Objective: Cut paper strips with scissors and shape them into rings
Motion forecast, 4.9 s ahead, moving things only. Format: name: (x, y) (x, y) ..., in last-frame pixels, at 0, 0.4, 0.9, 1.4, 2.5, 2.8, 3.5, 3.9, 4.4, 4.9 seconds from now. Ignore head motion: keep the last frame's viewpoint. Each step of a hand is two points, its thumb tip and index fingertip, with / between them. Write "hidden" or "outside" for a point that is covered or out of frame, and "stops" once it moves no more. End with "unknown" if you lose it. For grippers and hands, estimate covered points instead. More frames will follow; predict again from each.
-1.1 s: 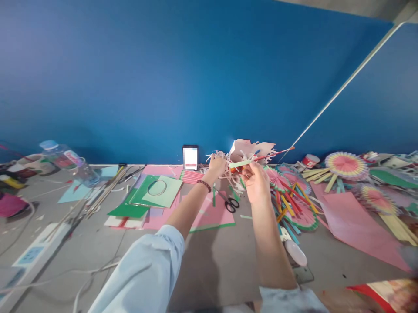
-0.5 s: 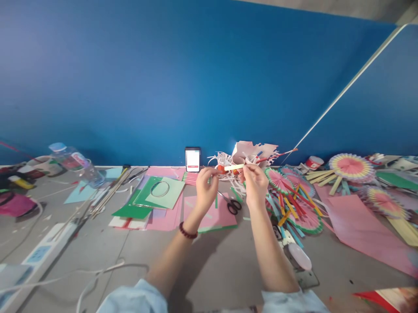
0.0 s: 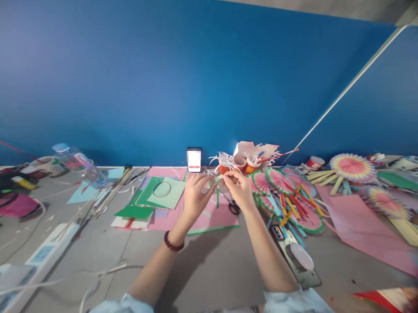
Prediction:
green paper strip with pale backing: (219, 177) (215, 178) (217, 185) (219, 205) (225, 227) stops
left hand: (215, 184)/(215, 179) (213, 183)/(212, 180) (218, 189)/(218, 186) (219, 216)/(221, 217) (218, 242)/(223, 233) (217, 241)/(222, 233) (220, 241)/(225, 228) stops
right hand: (224, 177)/(222, 178) (224, 175)/(219, 178) (219, 183)/(219, 183) (227, 202)/(226, 200) (229, 224)/(230, 226) (229, 224)/(229, 227) (229, 224)/(230, 226) (230, 226)/(228, 226) (234, 223)/(231, 220) (236, 222)/(235, 222)

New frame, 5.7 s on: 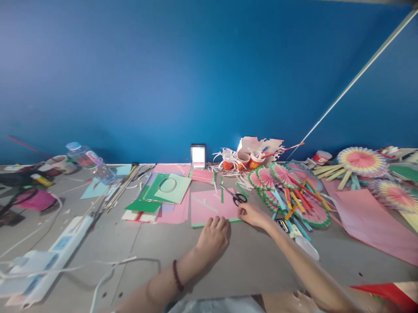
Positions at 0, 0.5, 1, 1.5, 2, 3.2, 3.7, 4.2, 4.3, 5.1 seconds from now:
pink paper sheet with green edge: (215, 207) (215, 207) (215, 207) (215, 207) (214, 207) (216, 219) (211, 222) stops
black-handled scissors: (238, 198) (238, 198) (238, 198) (238, 198) (238, 198) (257, 233) (261, 232) stops
green paper strip with pale backing: (233, 220) (233, 219) (232, 220) (232, 220) hidden (195, 202) (203, 198) stops
green paper strip: (223, 194) (223, 194) (223, 194) (223, 194) (223, 194) (223, 194) (229, 193) (229, 195) (225, 198) (242, 195)
left hand: (224, 235)/(228, 221) (224, 235)/(228, 220) (223, 235)/(228, 221) (221, 240)/(226, 227) (233, 251)/(226, 226) (208, 230)/(210, 216) (192, 223)/(200, 212) (189, 232)/(187, 226) stops
right hand: (240, 217)/(239, 217) (249, 215)/(243, 213) (241, 233)/(233, 219) (251, 220)/(248, 213) (220, 218)/(211, 211) (240, 211)/(236, 199) (241, 200)/(238, 202) (240, 200)/(238, 201) (236, 208)/(231, 207) (240, 212)/(234, 201)

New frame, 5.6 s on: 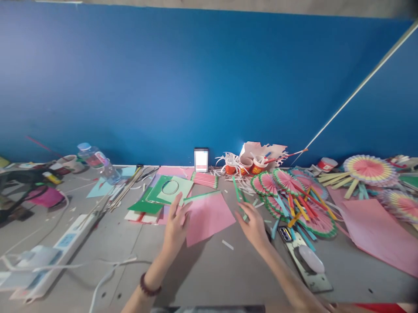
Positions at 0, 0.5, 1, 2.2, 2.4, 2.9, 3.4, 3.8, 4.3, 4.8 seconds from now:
thin tape roll: (170, 188) (170, 188) (170, 188) (201, 188) (205, 191) stops
green paper strip with pale backing: (210, 194) (220, 193) (220, 194) hidden hidden hidden hidden hidden hidden hidden
green paper strip: (238, 193) (214, 211) (209, 193) (194, 186) (199, 190) (199, 190) (199, 193) stops
left hand: (187, 212)/(193, 204) (201, 206)/(205, 196) (201, 193)/(202, 195) (192, 191)/(193, 192) (200, 194)/(200, 196) (198, 195)/(199, 198) (199, 195)/(199, 197) (203, 200)/(206, 198) stops
right hand: (238, 212)/(236, 204) (226, 215)/(221, 210) (228, 196)/(223, 189) (207, 194)/(203, 191) (209, 194)/(206, 188) (205, 191)/(202, 191) (205, 198)/(200, 188) (208, 198)/(201, 194) (209, 198)/(202, 196) (209, 198)/(202, 198)

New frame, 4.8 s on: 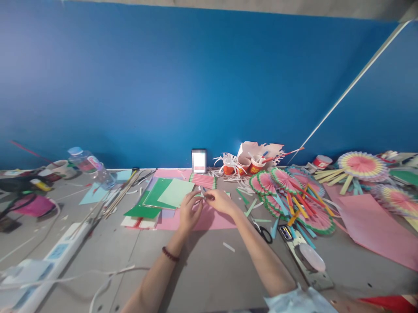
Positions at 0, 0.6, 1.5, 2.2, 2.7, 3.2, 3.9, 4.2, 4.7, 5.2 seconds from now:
thin tape roll: (203, 195) (206, 197) (219, 204) (219, 193) (216, 203) (218, 203) (219, 204) stops
green paper strip: (199, 197) (200, 198) (189, 183) (193, 177) (197, 180) (203, 184) stops
left hand: (201, 201)/(204, 200) (203, 202)/(206, 200) (188, 189)/(189, 190) (195, 177)/(195, 180) (203, 182)/(199, 182) (206, 185)/(208, 187) (205, 186)/(207, 190) stops
right hand: (208, 200)/(202, 200) (210, 200)/(203, 198) (210, 189)/(212, 188) (217, 181)/(220, 183) (207, 187)/(211, 190) stops

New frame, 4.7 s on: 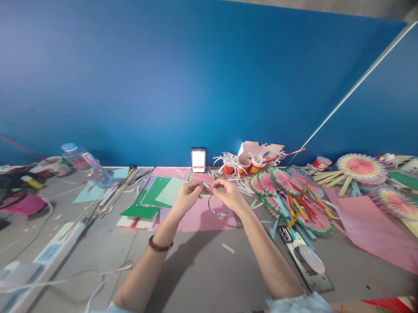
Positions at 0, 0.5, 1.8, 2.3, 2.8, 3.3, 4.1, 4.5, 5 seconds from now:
thin tape roll: (219, 205) (220, 207) (221, 206) (220, 206) (219, 200) (220, 199) stops
left hand: (204, 187)/(207, 191) (204, 187)/(208, 191) (204, 188)/(209, 193) (207, 185)/(209, 190) (205, 182)/(205, 184) (205, 181)/(204, 185) (202, 178)/(203, 185) (211, 186)/(210, 188) (209, 183)/(209, 188)
right hand: (212, 189)/(212, 191) (210, 188)/(213, 191) (210, 189)/(214, 192) (210, 189)/(212, 192) (210, 188)/(210, 188) (210, 188)/(211, 188) (213, 188)/(212, 184) (211, 188)/(212, 185) (214, 189)/(213, 182)

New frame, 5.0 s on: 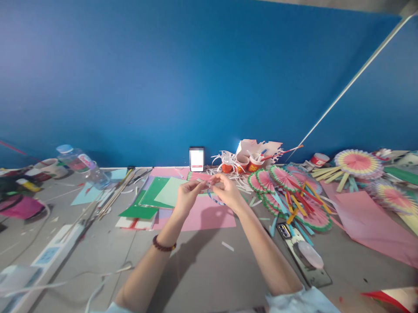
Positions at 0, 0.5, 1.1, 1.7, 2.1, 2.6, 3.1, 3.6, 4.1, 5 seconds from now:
thin tape roll: (219, 195) (217, 195) (215, 190) (212, 187) (210, 184) stops
left hand: (207, 182)/(207, 186) (207, 181)/(207, 186) (202, 177)/(204, 183) (197, 175)/(200, 179) (197, 175)/(200, 180) (205, 181)/(204, 182) (205, 180)/(203, 180) (208, 184)/(207, 180) stops

